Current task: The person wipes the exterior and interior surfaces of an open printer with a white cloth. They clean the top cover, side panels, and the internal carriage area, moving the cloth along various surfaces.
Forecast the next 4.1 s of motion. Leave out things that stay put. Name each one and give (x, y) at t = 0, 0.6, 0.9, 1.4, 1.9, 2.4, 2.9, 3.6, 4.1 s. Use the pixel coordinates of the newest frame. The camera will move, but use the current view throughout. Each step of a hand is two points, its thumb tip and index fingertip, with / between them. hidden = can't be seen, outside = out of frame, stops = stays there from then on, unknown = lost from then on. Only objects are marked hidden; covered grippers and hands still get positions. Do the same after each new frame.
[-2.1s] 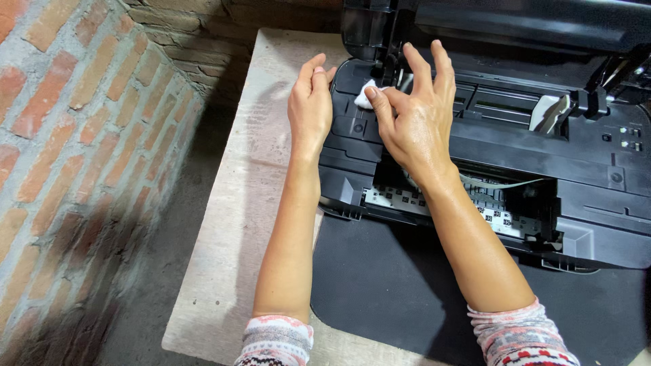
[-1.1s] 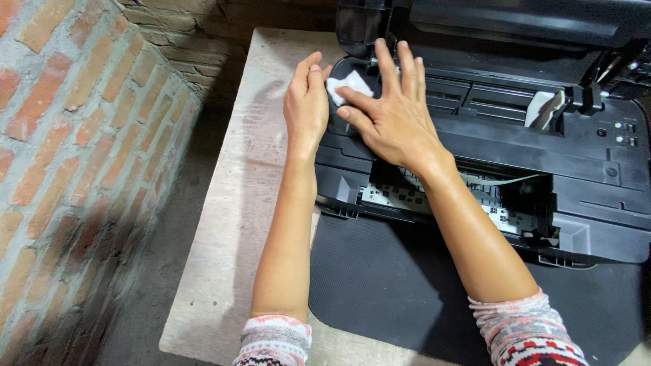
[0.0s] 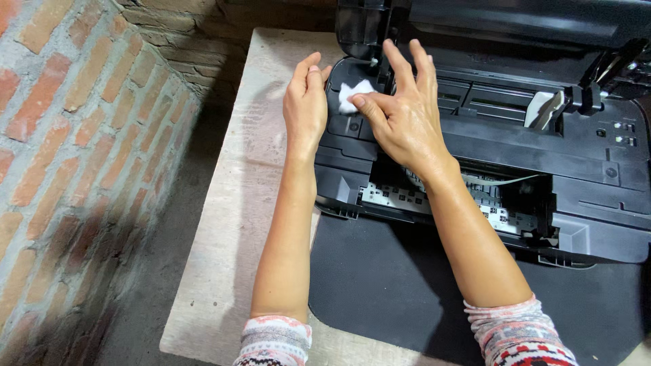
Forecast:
small white cloth: (355, 97) (367, 94) (385, 64) (370, 82) (369, 95) (359, 100) (355, 98) (335, 98) (331, 101)
left hand: (312, 69)/(317, 54) (311, 69)/(316, 55) (311, 69)/(316, 56) (311, 68)/(315, 55) (310, 69)/(316, 55) (310, 69)/(317, 56) (301, 61)/(320, 56) (294, 55)/(317, 58) (292, 55)/(314, 55)
right hand: (353, 102)/(358, 103) (367, 110)/(368, 98) (390, 75)/(394, 66) (373, 90)/(377, 84) (372, 108)/(374, 100) (364, 113)/(364, 105) (346, 120)/(355, 105) (326, 134)/(332, 101) (320, 135)/(326, 102)

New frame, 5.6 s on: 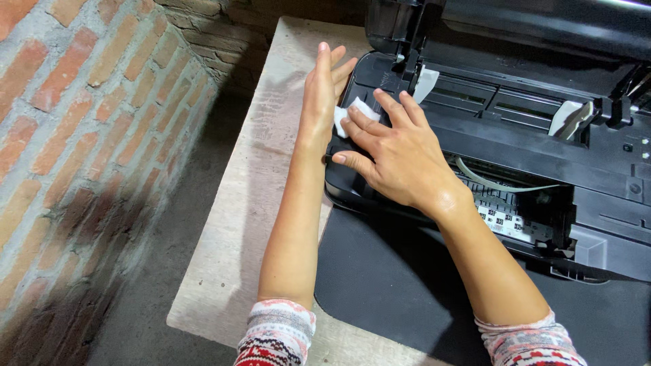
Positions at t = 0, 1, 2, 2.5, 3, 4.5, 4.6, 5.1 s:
small white cloth: (353, 117) (376, 99) (376, 95) (366, 90) (353, 107) (340, 131) (338, 134) (333, 134)
right hand: (338, 158)/(347, 121) (361, 139)/(375, 102) (358, 134)/(370, 99) (349, 131)/(360, 93) (339, 151)/(343, 112) (347, 159)/(333, 144) (346, 160)/(334, 148) (333, 153)/(335, 144)

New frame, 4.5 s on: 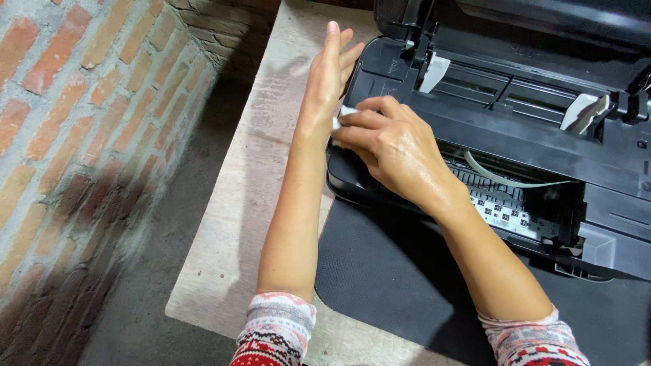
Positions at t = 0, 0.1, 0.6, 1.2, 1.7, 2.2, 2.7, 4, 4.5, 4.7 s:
small white cloth: (344, 119) (342, 123) (337, 123) (337, 120) (335, 133) (336, 123) (332, 130) (347, 104) (334, 133) (342, 117)
left hand: (329, 27)/(348, 32) (331, 25)/(350, 30) (330, 25)/(348, 31) (329, 25)/(346, 31) (330, 24)/(348, 30) (330, 26)/(347, 32) (327, 26)/(345, 33) (326, 26)/(345, 32) (325, 30)/(344, 34) (335, 47)/(351, 36)
right hand: (351, 149)/(336, 133) (349, 149)/(337, 137) (336, 142)/(339, 133) (337, 136)/(338, 128) (337, 129)/(341, 121) (336, 134)/(338, 123) (335, 144)/(333, 133) (347, 112)/(353, 101) (341, 133)/(339, 128) (346, 114)/(349, 107)

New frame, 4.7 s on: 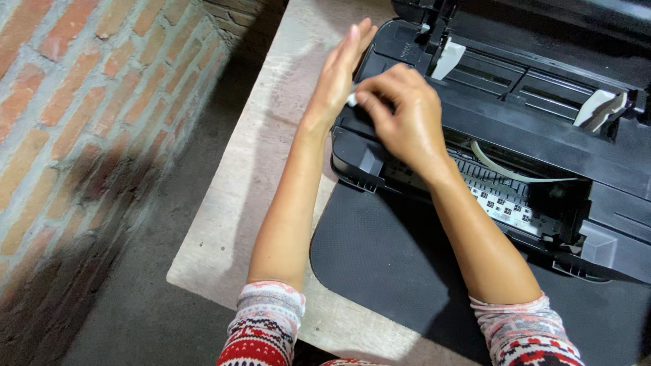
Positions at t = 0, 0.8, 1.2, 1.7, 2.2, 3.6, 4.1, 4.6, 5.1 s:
small white cloth: (353, 99) (380, 81) (399, 82) (392, 96) (380, 102) (357, 113) (365, 114) (364, 116) (390, 103)
left hand: (351, 26)/(368, 17) (356, 65)/(365, 51) (356, 65)/(364, 51) (358, 64)/(368, 50) (359, 63)/(366, 52) (361, 62)/(368, 49) (360, 63)/(370, 53) (359, 65)/(367, 53) (366, 61)/(370, 49)
right hand: (358, 95)/(361, 89) (383, 85)/(386, 77) (408, 87)/(409, 81) (403, 101)/(401, 89) (389, 108)/(386, 99) (366, 123)/(360, 113) (371, 122)/(371, 116) (371, 125)/(369, 117) (404, 112)/(399, 97)

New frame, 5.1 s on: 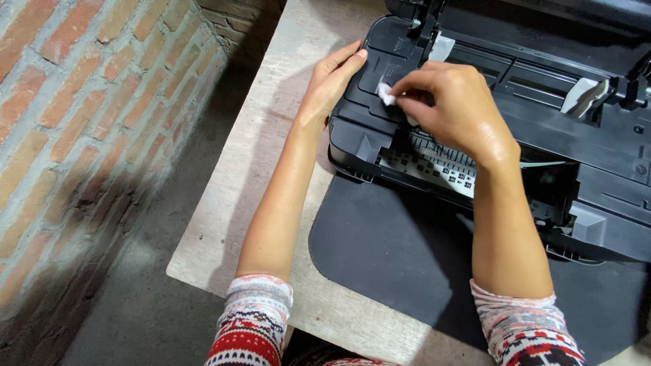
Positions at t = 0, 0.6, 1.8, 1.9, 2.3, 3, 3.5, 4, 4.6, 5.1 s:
small white cloth: (387, 94) (367, 111) (344, 113) (349, 120) (340, 116) (360, 126) (334, 124) (363, 155) (341, 130) (369, 144)
right hand: (401, 101)/(396, 87) (379, 122)/(371, 111) (348, 123)/(352, 119) (355, 130)/(354, 124) (343, 125)/(346, 118) (362, 134)/(367, 128) (344, 132)/(339, 125) (375, 162)/(369, 156) (355, 140)/(352, 129) (377, 150)/(375, 139)

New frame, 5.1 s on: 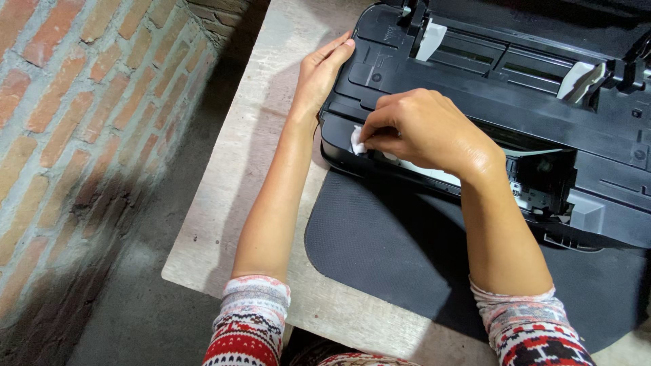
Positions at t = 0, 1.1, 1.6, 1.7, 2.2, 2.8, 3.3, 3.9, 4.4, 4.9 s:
small white cloth: (359, 140) (357, 144) (373, 108) (364, 117) (359, 141) (324, 118) (325, 118) (354, 125) (331, 126) (328, 124)
right hand: (368, 146)/(366, 134) (365, 151)/(364, 142) (382, 118)/(384, 106) (374, 127)/(373, 114) (366, 150)/(365, 137) (329, 126)/(328, 117) (330, 127)/(333, 120) (361, 132)/(359, 126) (343, 135)/(343, 127) (334, 135)/(331, 122)

